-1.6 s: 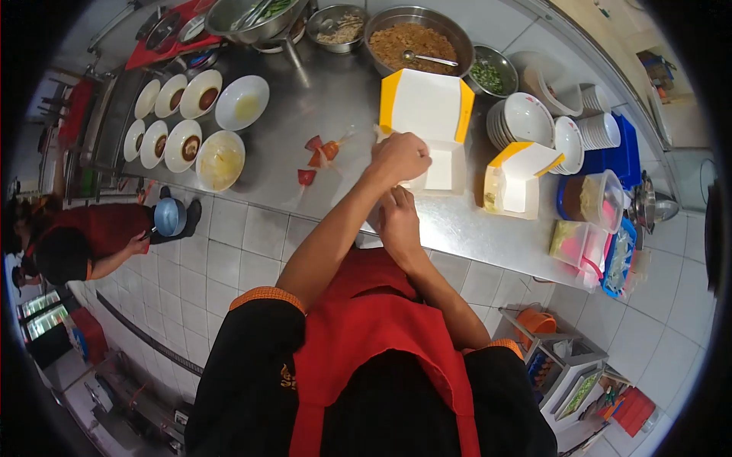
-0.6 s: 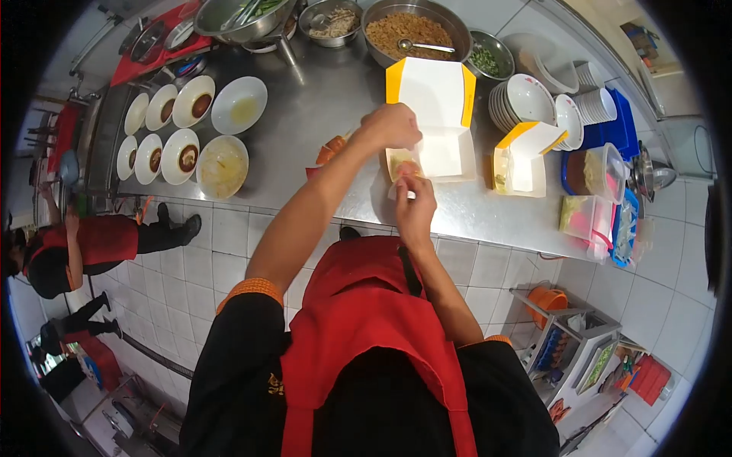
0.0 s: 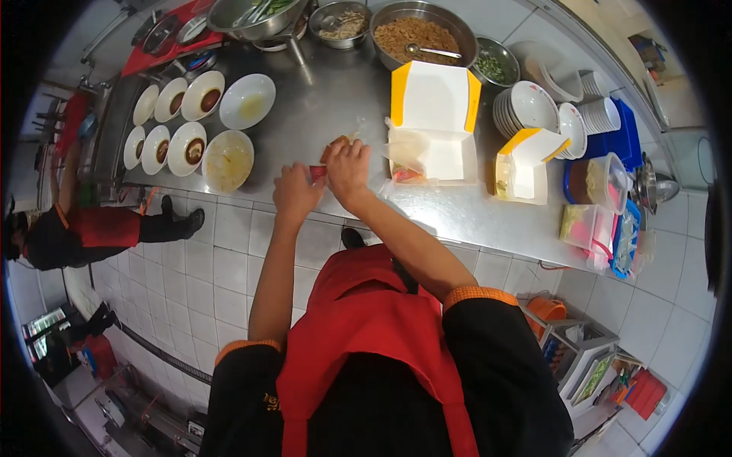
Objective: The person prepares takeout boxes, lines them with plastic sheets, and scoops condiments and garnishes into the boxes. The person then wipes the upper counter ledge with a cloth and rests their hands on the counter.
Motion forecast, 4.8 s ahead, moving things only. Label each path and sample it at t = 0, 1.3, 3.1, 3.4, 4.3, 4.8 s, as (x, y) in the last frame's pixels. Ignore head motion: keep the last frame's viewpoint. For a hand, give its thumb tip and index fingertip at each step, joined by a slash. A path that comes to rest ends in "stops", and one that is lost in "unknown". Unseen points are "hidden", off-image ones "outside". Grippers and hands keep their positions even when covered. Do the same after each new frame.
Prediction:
red sauce packet: (317, 173) (502, 189) stops
orange sauce packet: (340, 145) (509, 195) stops
orange sauce packet: (327, 155) (327, 155) (327, 261) (354, 253) hidden hidden
left hand: (320, 177)/(304, 173) (491, 200)/(491, 187) (335, 264)/(340, 259) (349, 257)/(349, 252) (401, 305)/(392, 295) (382, 282)/(379, 281)
right hand: (339, 161)/(345, 146) (508, 210)/(513, 204) (429, 336)/(427, 332) (449, 363)/(447, 360) (441, 346)/(438, 343) (439, 332)/(431, 326)

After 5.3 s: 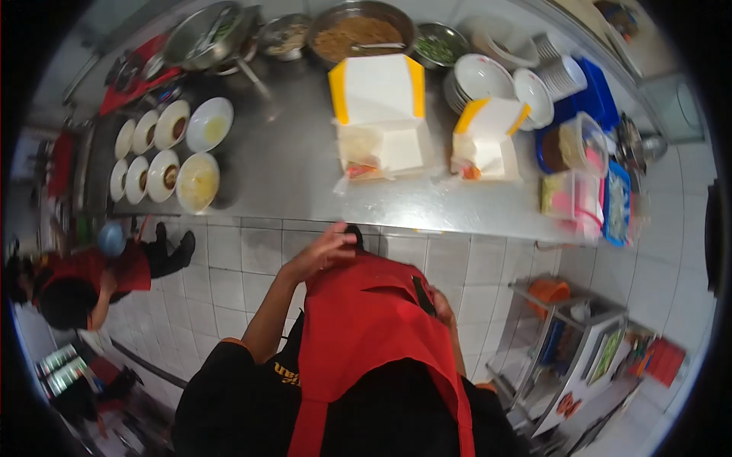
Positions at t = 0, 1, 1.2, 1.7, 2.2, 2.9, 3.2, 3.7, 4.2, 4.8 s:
orange cleaning cloth: (564, 404) (564, 404) (564, 404) (564, 404) (563, 405) (509, 404) (513, 379) (487, 402) (477, 402) (427, 406)
left hand: (342, 242)/(347, 228) (436, 128)/(414, 109) (581, 246)/(588, 234) (544, 370)/(543, 371) (563, 397)/(568, 400) (522, 402)/(517, 401) (514, 387)/(506, 389) (498, 392)/(490, 395) (471, 415)/(465, 407) (412, 422)/(414, 399)
right hand: (426, 286)/(416, 288) (469, 318)/(459, 319) (477, 341)/(469, 341) (421, 349)/(414, 342) (508, 367)/(503, 364) (504, 374)/(488, 374) (510, 374)/(503, 377) (502, 369)/(478, 375) (475, 409)/(467, 402) (440, 385)/(433, 390)

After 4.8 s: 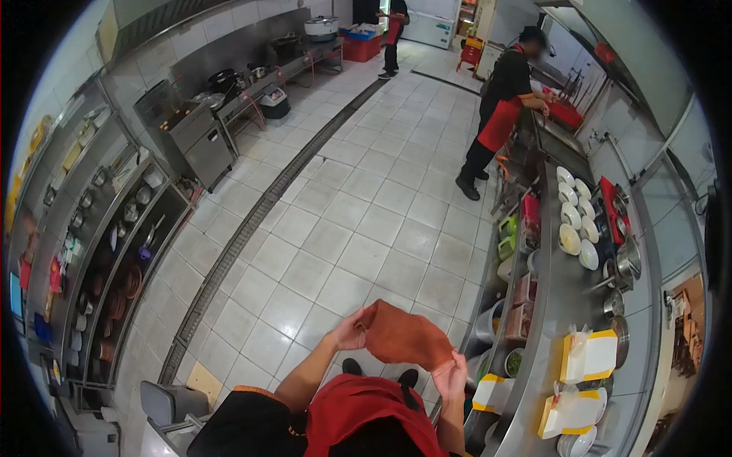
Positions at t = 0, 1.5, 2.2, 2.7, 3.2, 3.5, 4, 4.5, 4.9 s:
orange cleaning cloth: (406, 337) (451, 354) (500, 416) (527, 420) (554, 324) (559, 273) (564, 284) (562, 306) (564, 311)
left hand: (367, 314)/(388, 327) (404, 329)/(405, 326) (491, 429)/(496, 423) (413, 358)/(410, 355) (367, 356)/(365, 357) (412, 314)/(410, 316) (391, 317)/(387, 318) (480, 307)/(467, 312) (524, 321)/(509, 328)
right hand: (452, 353)/(446, 345) (503, 363)/(497, 357) (492, 431)/(490, 418) (508, 416)/(529, 420) unknown

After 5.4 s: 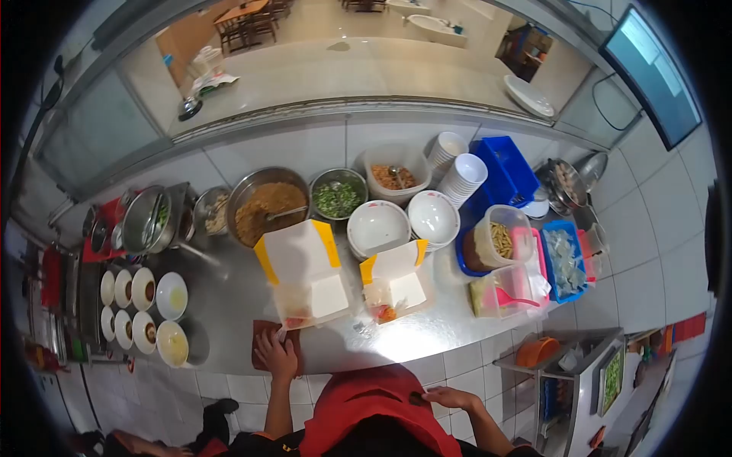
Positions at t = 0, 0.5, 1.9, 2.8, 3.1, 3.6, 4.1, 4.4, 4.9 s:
orange cleaning cloth: (274, 346) (275, 345) (288, 74) (446, 50) (340, 49) (462, 54) (354, 53) (325, 73) (452, 90)
left hand: (288, 342)/(274, 331) (280, 339)/(263, 322) (261, 77)/(258, 71) (235, 89)/(231, 88) stops
right hand: (422, 396)/(419, 396) (428, 370)/(429, 367) (394, 164)/(389, 152) (439, 50)/(442, 47) (322, 57)/(320, 55) (458, 53)/(460, 50) (333, 58)/(334, 50) (311, 81)/(305, 75) (455, 86)/(440, 81)

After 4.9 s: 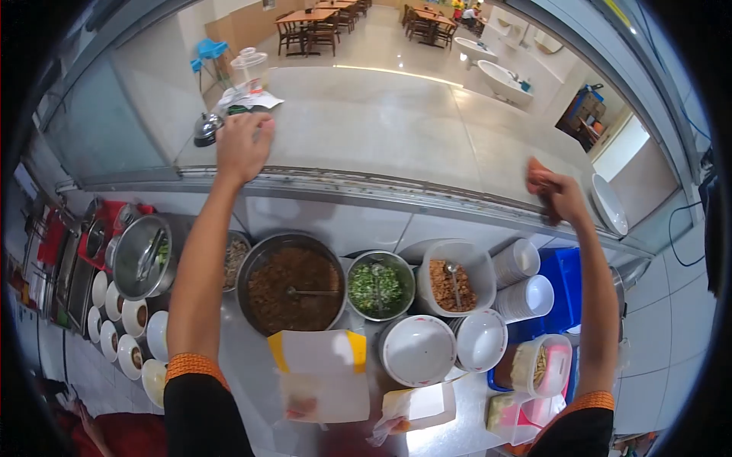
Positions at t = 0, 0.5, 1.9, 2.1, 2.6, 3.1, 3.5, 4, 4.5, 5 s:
orange cleaning cloth: (542, 187) (403, 315) (244, 390) stops
left hand: (271, 125)/(266, 119) (276, 129)/(269, 123) (277, 124)/(267, 109) (276, 122)/(264, 108) (284, 126)/(272, 126) (270, 124)/(260, 117) (276, 127)/(268, 124) (274, 126)/(266, 124) (266, 124)/(255, 119) (252, 121)/(253, 113)
right hand: (550, 188)/(535, 176) (430, 325)/(390, 303) outside outside (504, 381)/(501, 370) (539, 165)/(540, 160) (537, 172)/(537, 170) stops

